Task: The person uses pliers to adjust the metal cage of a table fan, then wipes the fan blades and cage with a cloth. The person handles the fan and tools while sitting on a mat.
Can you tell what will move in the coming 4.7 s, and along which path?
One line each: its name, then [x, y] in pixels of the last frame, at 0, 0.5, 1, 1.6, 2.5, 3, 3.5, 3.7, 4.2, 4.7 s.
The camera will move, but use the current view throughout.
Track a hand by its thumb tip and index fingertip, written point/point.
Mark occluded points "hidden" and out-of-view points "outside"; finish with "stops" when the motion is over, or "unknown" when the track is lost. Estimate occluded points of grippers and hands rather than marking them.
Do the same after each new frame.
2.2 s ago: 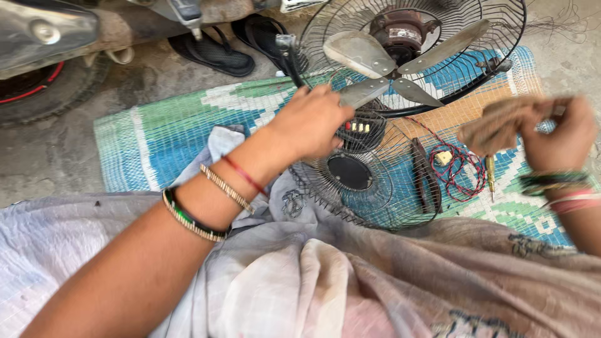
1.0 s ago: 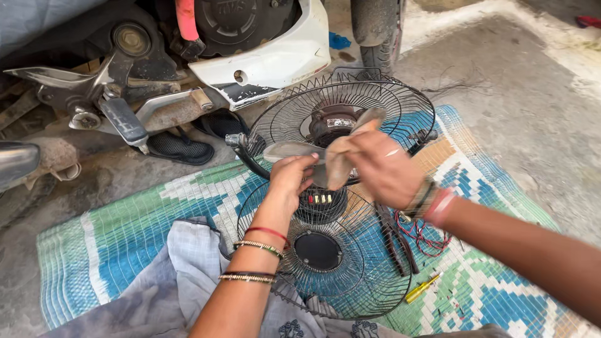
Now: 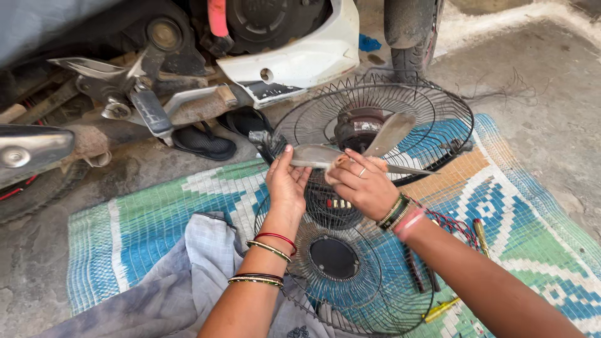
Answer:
tan cleaning cloth: [338, 169] [324, 158] [389, 135] [414, 139] [395, 93] [423, 144] [414, 156] [416, 142] [387, 165] [443, 165]
black table fan with metal blades: [362, 143] [359, 142] [361, 147] [368, 144] [373, 137] [369, 144] [370, 143] [367, 140] [362, 141] [359, 139]
left hand: [287, 148]/[292, 151] [284, 145]/[291, 149] [292, 146]/[277, 145] [351, 137]/[348, 91] [359, 153]/[343, 147] [361, 154]/[359, 142] [360, 152]/[360, 138] [355, 152]/[353, 144] [341, 156]/[337, 142] [333, 157]/[329, 145]
right hand: [343, 193]/[326, 177] [338, 150]/[345, 133] [380, 168]/[379, 157] [429, 124]/[417, 106] [399, 126]/[392, 107] [424, 154]/[413, 144] [438, 147]/[433, 145] [452, 139]/[439, 134] [407, 184]/[407, 179] [463, 165]/[467, 155]

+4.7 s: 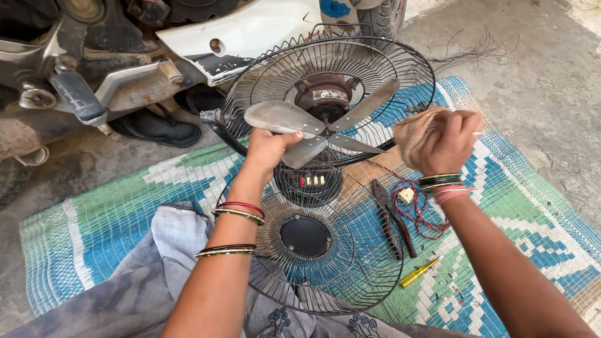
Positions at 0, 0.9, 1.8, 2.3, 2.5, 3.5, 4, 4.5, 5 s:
tan cleaning cloth: [416, 134] [366, 164] [327, 171] [361, 218] [369, 217] [359, 213] [359, 213] [359, 213] [344, 221]
left hand: [300, 136]/[296, 124] [301, 138]/[293, 124] [287, 175]/[277, 160] [301, 195]/[294, 180] [297, 195]/[290, 180] [299, 201]/[296, 187] stops
right hand: [436, 132]/[439, 122] [387, 160]/[387, 149] [336, 176]/[337, 165] [363, 207]/[367, 205] [370, 204]/[373, 202] [330, 188]/[329, 184] [370, 172]/[375, 172] [389, 167]/[395, 168] [346, 216]/[345, 201]

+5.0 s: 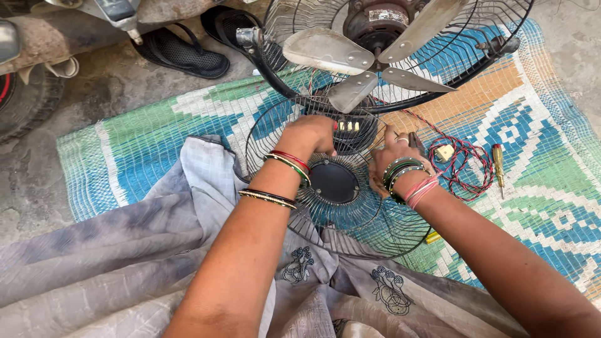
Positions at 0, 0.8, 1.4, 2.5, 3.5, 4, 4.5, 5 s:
tan cleaning cloth: [380, 177] [421, 204] [360, 233] [233, 179] [307, 150] [279, 148] [270, 170] [261, 161]
round wire front fan grille: [333, 182] [330, 188] [276, 174] [264, 167] [281, 170] [282, 170] [281, 158] [283, 161]
left hand: [334, 157]/[329, 139] [257, 143]/[265, 158] [242, 100]/[236, 82] [252, 223]/[213, 156] [252, 200]/[224, 148] [255, 201]/[219, 148] [221, 165]/[176, 107] [217, 170]/[188, 119]
right hand: [375, 177]/[375, 162] [397, 179]/[400, 179] [349, 212]/[356, 215] [270, 196]/[246, 178] [340, 155]/[325, 127] [321, 153]/[303, 144] [308, 176]/[286, 162] [291, 173]/[281, 163]

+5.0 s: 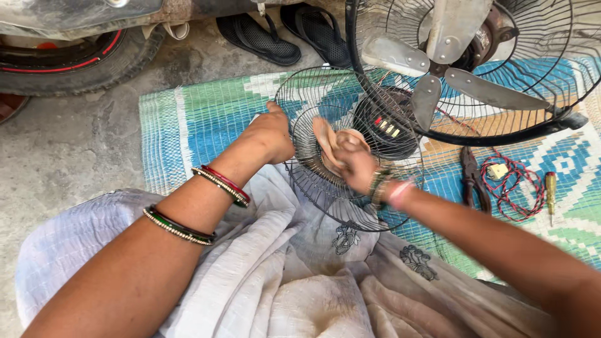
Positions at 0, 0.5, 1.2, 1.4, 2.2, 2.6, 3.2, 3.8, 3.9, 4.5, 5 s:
tan cleaning cloth: [333, 144] [339, 142] [339, 131] [335, 158] [309, 152] [309, 100] [333, 98] [341, 93] [368, 98] [321, 90] [374, 140]
round wire front fan grille: [343, 150] [344, 154] [344, 152] [344, 155] [343, 156] [338, 162] [339, 154] [347, 153] stops
left hand: [283, 148]/[264, 98] [285, 150]/[269, 99] [283, 153]/[259, 98] [275, 146]/[266, 119] [280, 144]/[268, 121] [284, 141]/[273, 117] [282, 150]/[263, 103] [299, 192]/[271, 101] stops
right hand: [343, 165]/[335, 153] [349, 162]/[331, 139] [333, 151]/[336, 130] [338, 176]/[334, 159] [326, 173]/[314, 167] [304, 133]/[301, 109] [345, 119]/[342, 100] [353, 118]/[342, 110] [373, 124]/[366, 115] [329, 116]/[317, 104] [375, 155]/[377, 146]

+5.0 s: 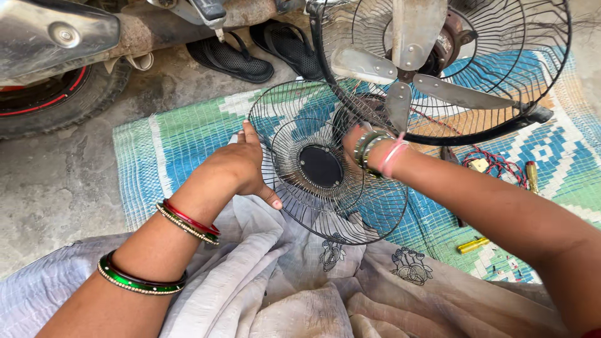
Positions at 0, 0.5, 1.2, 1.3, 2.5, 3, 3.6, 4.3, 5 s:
tan cleaning cloth: [353, 146] [355, 204] [326, 214] [301, 201] [363, 217] [265, 122] [300, 96] [317, 97] [336, 108]
right hand: [355, 160]/[357, 151] [361, 209]/[351, 211] [326, 219]/[315, 210] [315, 213]/[298, 199] [356, 218]/[360, 212] [263, 128]/[258, 117] [296, 104]/[301, 90] [324, 128]/[323, 101] [339, 119]/[327, 112]

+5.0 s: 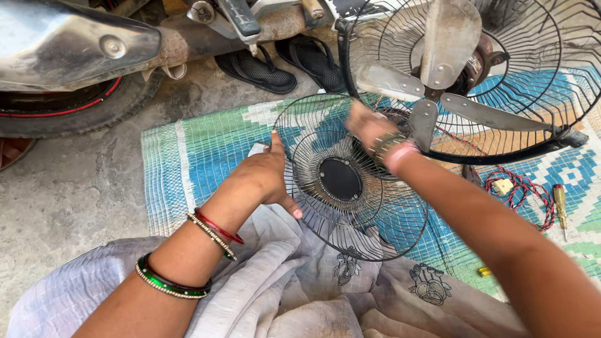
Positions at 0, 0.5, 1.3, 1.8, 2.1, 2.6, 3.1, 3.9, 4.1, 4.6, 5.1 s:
tan cleaning cloth: [357, 117] [358, 125] [389, 224] [407, 174] [379, 98] [349, 113] [368, 169] [398, 124] [395, 150] [401, 164] [385, 159]
round wire front fan grille: [340, 178] [339, 181] [335, 189] [330, 195] [328, 197] [331, 195] [337, 190] [339, 188] [334, 191] [343, 188] [342, 186]
left hand: [298, 219]/[269, 130] [298, 220]/[269, 130] [299, 224]/[268, 133] [290, 229]/[275, 141] [291, 227]/[278, 147] [295, 222]/[281, 146] [326, 209]/[326, 132] [328, 223]/[332, 150] [324, 222]/[327, 155] [321, 229]/[321, 180] [326, 228]/[323, 186]
right hand: [359, 128]/[347, 121] [355, 141]/[338, 122] [394, 231]/[384, 224] [405, 179]/[384, 159] [404, 151]/[391, 138] [375, 140]/[355, 119] [385, 172]/[372, 153] [425, 124]/[416, 103] [416, 149]/[406, 139] [415, 166]/[399, 158] [412, 172]/[411, 168]

